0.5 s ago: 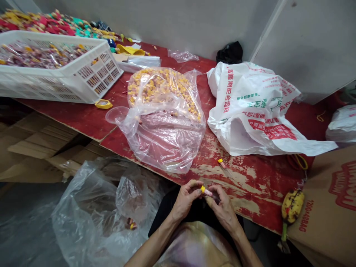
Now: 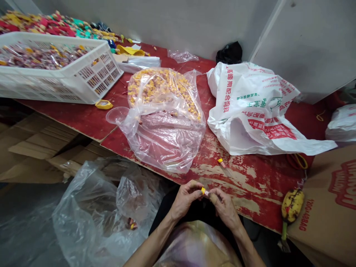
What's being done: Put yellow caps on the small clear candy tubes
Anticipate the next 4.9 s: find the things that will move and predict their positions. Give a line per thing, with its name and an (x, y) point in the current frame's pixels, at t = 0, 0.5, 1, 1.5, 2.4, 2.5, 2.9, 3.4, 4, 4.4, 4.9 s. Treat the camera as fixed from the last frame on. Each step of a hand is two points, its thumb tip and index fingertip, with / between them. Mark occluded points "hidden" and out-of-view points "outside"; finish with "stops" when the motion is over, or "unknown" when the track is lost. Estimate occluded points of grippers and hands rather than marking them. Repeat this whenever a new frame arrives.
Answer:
right hand: (209, 193)/(208, 199) (211, 193)/(211, 200) (213, 192)/(212, 200) (211, 194)/(211, 191) (214, 193)/(212, 194) (215, 191)/(215, 200) (215, 193)/(213, 191) (215, 194)/(214, 191) (218, 192)/(214, 199) (219, 193)/(217, 196) (218, 192)/(215, 196)

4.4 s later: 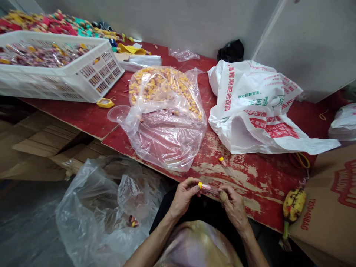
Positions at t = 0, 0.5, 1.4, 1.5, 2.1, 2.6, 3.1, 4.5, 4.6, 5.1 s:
small clear candy tube with yellow cap: (205, 187) (207, 192) (206, 189) (206, 188) (208, 188) (217, 189) (215, 189) (212, 188) (212, 188) (209, 186)
left hand: (201, 188)/(201, 183) (204, 192)/(204, 187) (203, 190)/(203, 185) (203, 190)/(203, 185) (205, 188)/(204, 184) (213, 188)/(213, 185) (213, 187)/(212, 183) (210, 187)/(209, 183) (209, 186)/(209, 182) (207, 184)/(206, 180)
right hand: (220, 191)/(217, 194) (218, 190)/(216, 194) (217, 192)/(215, 194) (216, 194)/(214, 191) (220, 190)/(218, 196) (226, 196)/(224, 193) (228, 194)/(225, 198) (224, 195)/(220, 194) stops

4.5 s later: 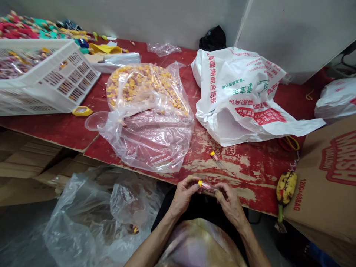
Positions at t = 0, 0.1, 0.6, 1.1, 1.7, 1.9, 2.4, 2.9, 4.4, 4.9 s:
small clear candy tube with yellow cap: (204, 185) (204, 185) (201, 183) (200, 184) (196, 169) (188, 154) (183, 150) stops
small clear candy tube with yellow cap: (215, 156) (215, 156) (215, 156) (215, 156) (215, 156) (215, 156) (213, 157) (202, 178) (194, 193) (197, 188)
left hand: (200, 185)/(200, 181) (200, 185)/(200, 180) (197, 183)/(197, 179) (196, 183)/(196, 179) (191, 177)/(190, 168) (189, 179)/(188, 172) (190, 177)/(190, 174) (196, 181)/(197, 174) (191, 200)/(195, 188) (188, 195)/(191, 188)
right hand: (216, 190)/(214, 190) (216, 192)/(215, 187) (215, 189)/(213, 188) (212, 188)/(211, 191) (204, 175)/(203, 177) (194, 159)/(193, 161) (217, 162)/(218, 154) (211, 184)/(204, 177) unknown

